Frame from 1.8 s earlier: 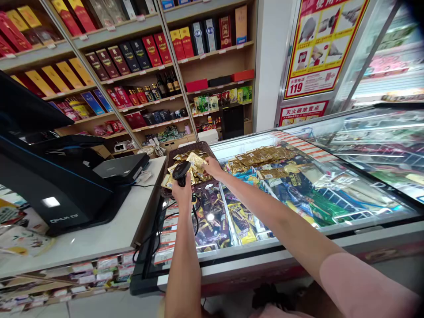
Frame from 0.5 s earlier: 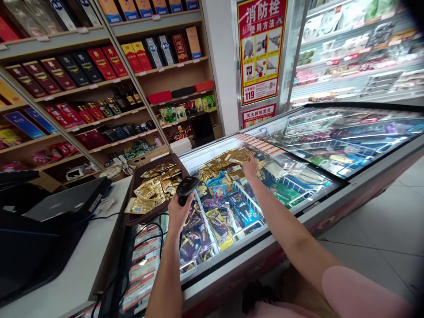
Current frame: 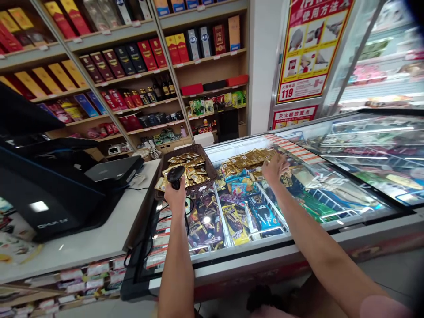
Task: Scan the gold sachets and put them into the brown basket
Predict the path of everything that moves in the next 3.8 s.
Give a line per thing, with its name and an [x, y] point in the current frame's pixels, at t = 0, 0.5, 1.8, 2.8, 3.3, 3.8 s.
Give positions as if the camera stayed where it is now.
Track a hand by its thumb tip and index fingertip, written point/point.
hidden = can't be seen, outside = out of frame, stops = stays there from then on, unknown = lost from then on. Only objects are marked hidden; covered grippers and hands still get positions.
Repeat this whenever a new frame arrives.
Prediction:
black handheld barcode scanner: [180, 179] [149, 184] [216, 178] [162, 180] [168, 179] [183, 175]

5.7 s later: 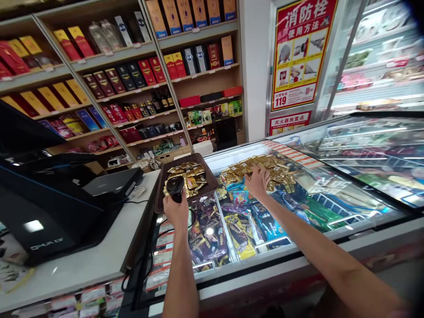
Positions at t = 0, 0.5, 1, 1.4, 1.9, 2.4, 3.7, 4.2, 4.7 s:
black handheld barcode scanner: [175, 186] [175, 189] [179, 187] [189, 186] [212, 188] [221, 192] hidden [168, 191] [178, 186]
gold sachet: hidden [192, 182] [207, 178] [240, 173] [245, 179] [244, 181] hidden hidden hidden
gold sachet: hidden hidden hidden hidden hidden hidden hidden [191, 185] [200, 178]
left hand: [183, 189]/[179, 195] [182, 191]/[180, 197] [186, 190]/[184, 197] [196, 190]/[193, 194] [217, 197]/[213, 199] [225, 202]/[220, 202] unknown
right hand: [247, 175]/[250, 170] [199, 184]/[198, 184] [204, 179]/[207, 176] [233, 174]/[237, 172] [246, 170]/[247, 176] [243, 173]/[244, 177] [228, 174]/[228, 168] [190, 190]/[194, 185] [210, 170]/[207, 172]

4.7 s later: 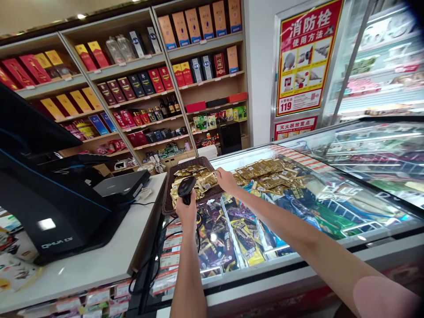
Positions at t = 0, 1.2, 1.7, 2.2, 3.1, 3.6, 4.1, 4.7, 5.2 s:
black handheld barcode scanner: [186, 187] [221, 188] [219, 188] [218, 189] [179, 190] [184, 189] [188, 188] [195, 187] [211, 188]
gold sachet: [208, 180] [246, 177] [291, 167] hidden hidden hidden hidden hidden hidden
gold sachet: hidden hidden hidden hidden [198, 190] [200, 188] [202, 185] [243, 180] [248, 184]
left hand: [194, 190]/[191, 196] [228, 196]/[223, 200] [226, 195]/[221, 201] [225, 194]/[220, 201] [187, 193]/[185, 199] [192, 192]/[189, 197] [195, 192]/[191, 196] [202, 192]/[198, 196] [216, 197]/[212, 199]
right hand: [218, 172]/[215, 174] [257, 177]/[255, 178] [293, 172]/[301, 169] unknown

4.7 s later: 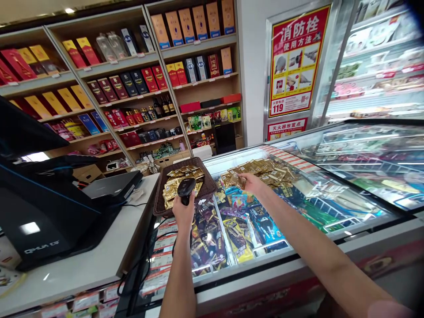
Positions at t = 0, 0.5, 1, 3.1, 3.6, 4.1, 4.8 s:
black handheld barcode scanner: [186, 188] [202, 189] [213, 193] [163, 196] [184, 188] [211, 192] [212, 191]
gold sachet: hidden hidden hidden [181, 191] [222, 178] [237, 179] [237, 180]
left hand: [193, 193]/[190, 196] [207, 197]/[203, 200] [217, 202]/[212, 206] [170, 198]/[169, 202] [191, 192]/[189, 196] [218, 200]/[213, 204] [217, 200]/[214, 203]
right hand: [236, 174]/[236, 173] [238, 182]/[240, 181] [243, 180]/[241, 179] [185, 196]/[186, 192] [228, 173]/[228, 176] [246, 175]/[244, 179] [246, 177]/[244, 179]

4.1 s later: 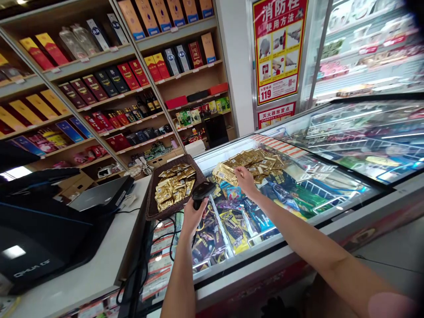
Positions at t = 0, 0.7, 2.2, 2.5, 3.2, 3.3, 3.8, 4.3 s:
black handheld barcode scanner: [201, 192] [202, 190] [141, 208] [151, 204] [199, 190] stops
gold sachet: hidden hidden [163, 194] [180, 188] [224, 171] [223, 172] [223, 173] [243, 170]
left hand: [208, 199]/[205, 203] [208, 199]/[205, 202] [150, 205]/[153, 212] [159, 201]/[161, 206] [206, 197]/[203, 201] stops
right hand: [235, 170]/[234, 173] [236, 171]/[234, 173] [162, 204]/[167, 194] unknown

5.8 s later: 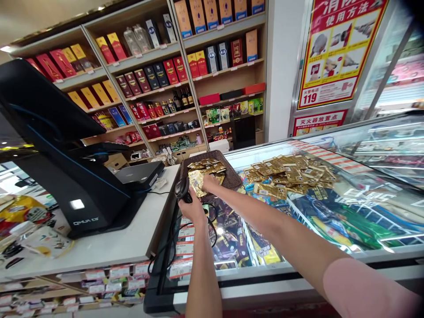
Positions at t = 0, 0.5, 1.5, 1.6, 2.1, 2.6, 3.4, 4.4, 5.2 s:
black handheld barcode scanner: [182, 189] [206, 180] [237, 183] [237, 182] [236, 182] [209, 179] [179, 188] [234, 183] [236, 182]
gold sachet: [198, 182] [240, 169] [261, 176] [264, 176] [321, 172] hidden hidden hidden hidden
gold sachet: hidden hidden hidden hidden hidden hidden [196, 182] [265, 171] [306, 166]
left hand: [191, 189]/[191, 191] [214, 183]/[210, 187] [245, 191]/[239, 196] [244, 191]/[238, 196] [244, 190]/[237, 195] [217, 183]/[213, 188] [189, 187]/[190, 195] [242, 191]/[236, 195] [244, 190]/[237, 196]
right hand: [202, 189]/[205, 179] [246, 168]/[246, 165] [269, 175]/[268, 174] [271, 173]/[271, 172] [324, 171]/[330, 165] [312, 174]/[314, 167] [201, 196]/[202, 186] [274, 172]/[272, 172] [300, 163]/[305, 162]

